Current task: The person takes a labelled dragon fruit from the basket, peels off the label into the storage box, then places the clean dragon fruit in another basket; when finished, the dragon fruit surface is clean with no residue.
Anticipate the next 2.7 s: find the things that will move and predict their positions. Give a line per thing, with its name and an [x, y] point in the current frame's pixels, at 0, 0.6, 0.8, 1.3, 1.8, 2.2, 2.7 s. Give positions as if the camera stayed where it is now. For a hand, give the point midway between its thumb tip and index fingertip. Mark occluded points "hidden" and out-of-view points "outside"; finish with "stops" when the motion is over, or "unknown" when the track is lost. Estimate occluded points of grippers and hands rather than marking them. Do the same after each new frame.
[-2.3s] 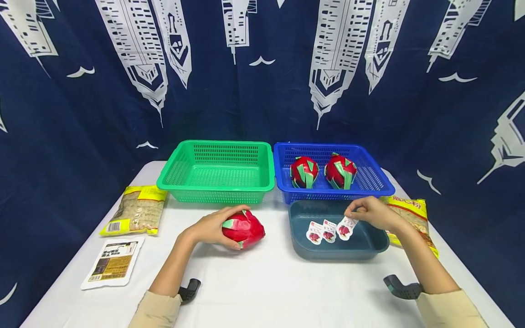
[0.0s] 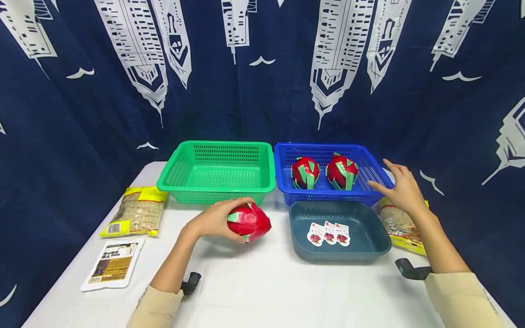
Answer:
red dragon fruit with green scales: [249, 221] [320, 149] [334, 157] [340, 177] [339, 178] [334, 179] [334, 179]
left hand: [257, 221] [326, 148] [341, 154] [349, 173] [347, 173] [299, 143] [197, 135]

